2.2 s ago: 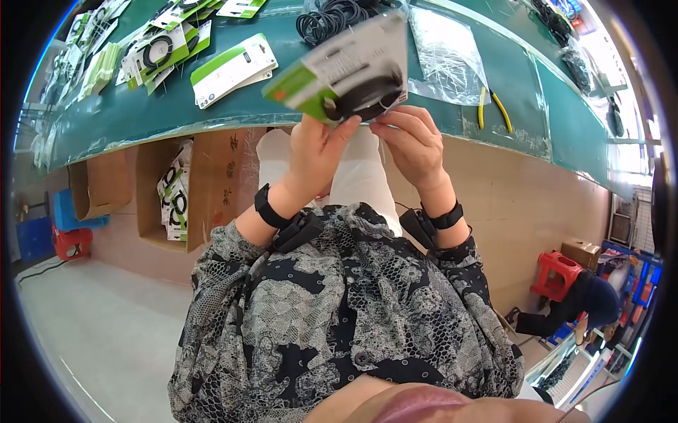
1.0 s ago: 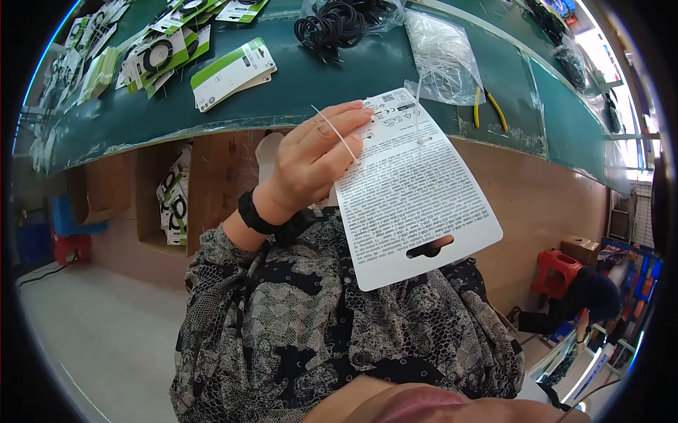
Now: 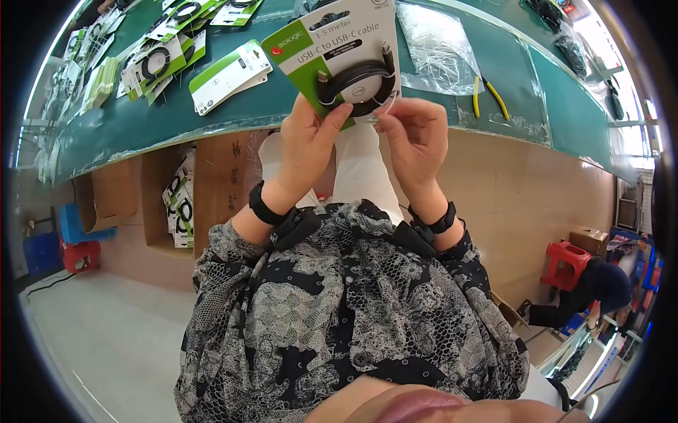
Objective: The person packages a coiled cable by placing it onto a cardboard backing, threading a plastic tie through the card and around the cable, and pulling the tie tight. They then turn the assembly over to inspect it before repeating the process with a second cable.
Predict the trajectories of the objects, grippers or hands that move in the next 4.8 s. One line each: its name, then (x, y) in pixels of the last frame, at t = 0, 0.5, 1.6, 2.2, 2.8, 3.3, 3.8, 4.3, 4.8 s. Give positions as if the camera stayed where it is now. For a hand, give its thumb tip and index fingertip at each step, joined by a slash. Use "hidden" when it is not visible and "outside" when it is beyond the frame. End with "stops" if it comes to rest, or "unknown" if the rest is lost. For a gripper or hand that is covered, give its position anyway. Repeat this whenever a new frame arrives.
green and white card with attached black cable: (339, 58) (332, 59) (322, 66) (337, 87) (339, 85) (334, 82) (334, 80) (331, 77) (330, 71)
thin white plastic tie: (388, 107) (363, 97) (351, 100) hidden hidden (361, 131) (363, 125) (365, 110) (362, 107)
left hand: (344, 108)/(336, 90) (337, 101)/(324, 83) (330, 100)/(323, 83) (341, 113)/(347, 102) (339, 106)/(340, 95) (331, 107)/(333, 90) (331, 107)/(333, 90) (334, 105)/(333, 89) (338, 108)/(333, 92)
right hand: (381, 118)/(391, 99) (377, 108)/(373, 100) (368, 105)/(366, 97) (362, 108)/(362, 105) (385, 118)/(385, 110) (383, 136)/(379, 129) (377, 133)/(376, 125) (382, 124)/(377, 115) (374, 121)/(370, 113)

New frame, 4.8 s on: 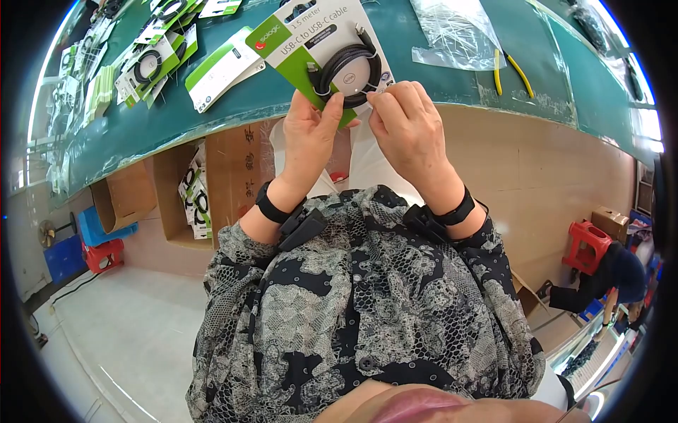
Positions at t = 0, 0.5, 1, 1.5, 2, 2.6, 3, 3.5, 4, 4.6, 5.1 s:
green and white card with attached black cable: (326, 55) (346, 55) (342, 72) (330, 66) (270, 37) hidden hidden hidden hidden hidden hidden
coiled black USB cable: hidden hidden hidden hidden hidden (312, 9) (300, 14) (355, 56) (343, 106) (361, 113) (371, 94)
thin white plastic tie: (367, 93) (360, 97) (370, 122) (359, 112) hidden hidden hidden hidden hidden hidden hidden
left hand: (339, 96)/(333, 78) (348, 104)/(337, 88) (333, 105)/(337, 86) (325, 102)/(331, 84) (263, 63)/(270, 50) (274, 3)/outside (286, 25)/(289, 24) (329, 89)/(329, 84) (326, 105)/(335, 109) (295, 102)/(287, 67) (229, 88)/(226, 71)
right hand: (383, 108)/(376, 101) (377, 111)/(374, 105) (377, 105)/(371, 82) (366, 105)/(365, 86) (359, 72)/(357, 57) (360, 69)/(355, 67) (353, 69)/(350, 63) (366, 64)/(353, 69) (360, 100)/(342, 104) (387, 120)/(363, 109) (408, 104)/(377, 100)

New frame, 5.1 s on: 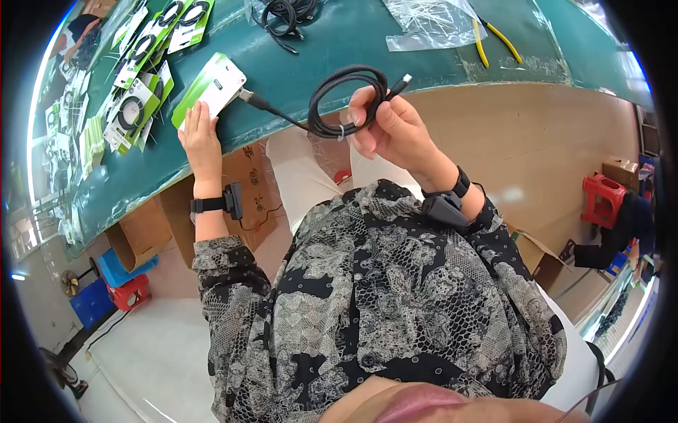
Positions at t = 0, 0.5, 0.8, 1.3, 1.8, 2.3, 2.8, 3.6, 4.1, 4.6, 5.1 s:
coiled black USB cable: (347, 102) (291, 90) (299, 94) (314, 106) (301, 111) (295, 112) (323, 125) (326, 135) (305, 122) (320, 103) (310, 113)
green and white backing card: (211, 90) (257, 101) (257, 106) (279, 113) (278, 121) (273, 121) (289, 125) (294, 118) (280, 124) (288, 122) (313, 123)
left hand: (213, 117)/(205, 102) (263, 139)/(268, 123) (276, 148)/(281, 130) (298, 126)/(296, 111) (291, 134)/(290, 118) (290, 134)/(288, 120) (313, 143)/(306, 127) (320, 137)/(314, 126) (294, 138)/(299, 126) (293, 147)/(299, 127) (304, 142)/(319, 126)
right hand: (386, 105)/(354, 107) (319, 83)/(306, 94) (335, 85)/(322, 104) (346, 94)/(328, 97) (349, 101)/(332, 107) (368, 84)/(371, 72) (332, 108)/(334, 97) (288, 127)/(295, 118) (340, 126)/(327, 115) (345, 132)/(328, 124) (329, 146)/(314, 135)

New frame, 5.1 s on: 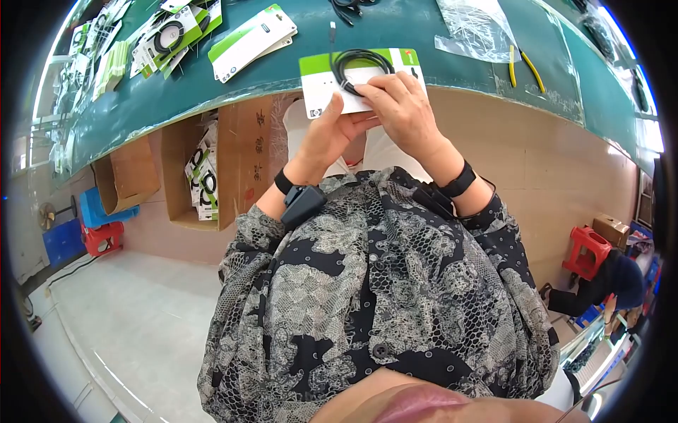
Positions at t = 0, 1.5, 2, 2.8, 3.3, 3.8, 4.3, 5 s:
coiled black USB cable: (362, 72) (356, 56) (349, 40) (361, 33) (360, 35) (359, 38) (335, 25) (352, 23)
green and white backing card: (361, 81) (366, 62) (369, 45) (396, 43) (393, 42) (392, 42) (353, 21) (347, 11)
thin white plastic tie: hidden hidden hidden (401, 82) (394, 83) (392, 95) (383, 74) (379, 64)
left hand: (350, 94)/(366, 86) (355, 73)/(345, 58) (348, 57)/(351, 52) (355, 48)/(365, 49) (352, 49)/(362, 49) (348, 53)/(359, 58) (332, 45)/(349, 46) (328, 42)/(345, 42)
right hand: (371, 105)/(363, 89) (482, 28)/(485, 28) (493, 43)/(494, 41) (414, 92)/(416, 90) (404, 95)/(407, 95) (406, 103)/(409, 102) (415, 88)/(418, 87) (410, 80)/(417, 83)

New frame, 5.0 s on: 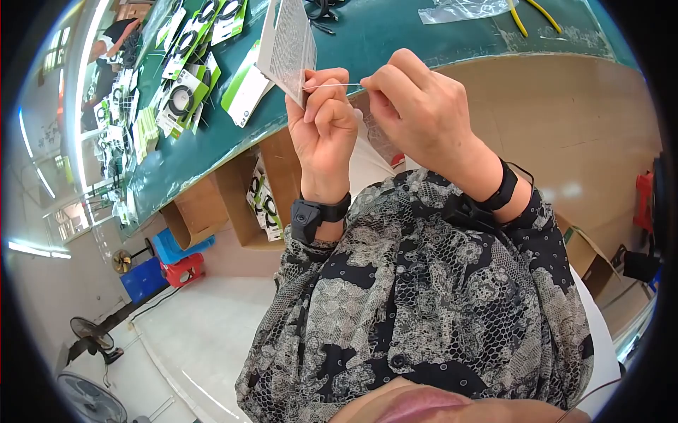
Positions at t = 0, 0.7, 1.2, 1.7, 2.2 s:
coiled black USB cable: (300, 53) (312, 46) (339, 60) (348, 72) (369, 81)
green and white backing card: (288, 44) (358, 40) (352, 64) (353, 70) (365, 77)
left hand: (287, 82)/(301, 76) (323, 72)/(340, 62) (346, 84)/(336, 66) (351, 96)/(343, 79) (361, 112)/(350, 95)
right hand: (381, 85)/(385, 88) (376, 80)/(372, 70) (409, 106)/(400, 83) (384, 111)/(366, 100) (391, 116)/(380, 111)

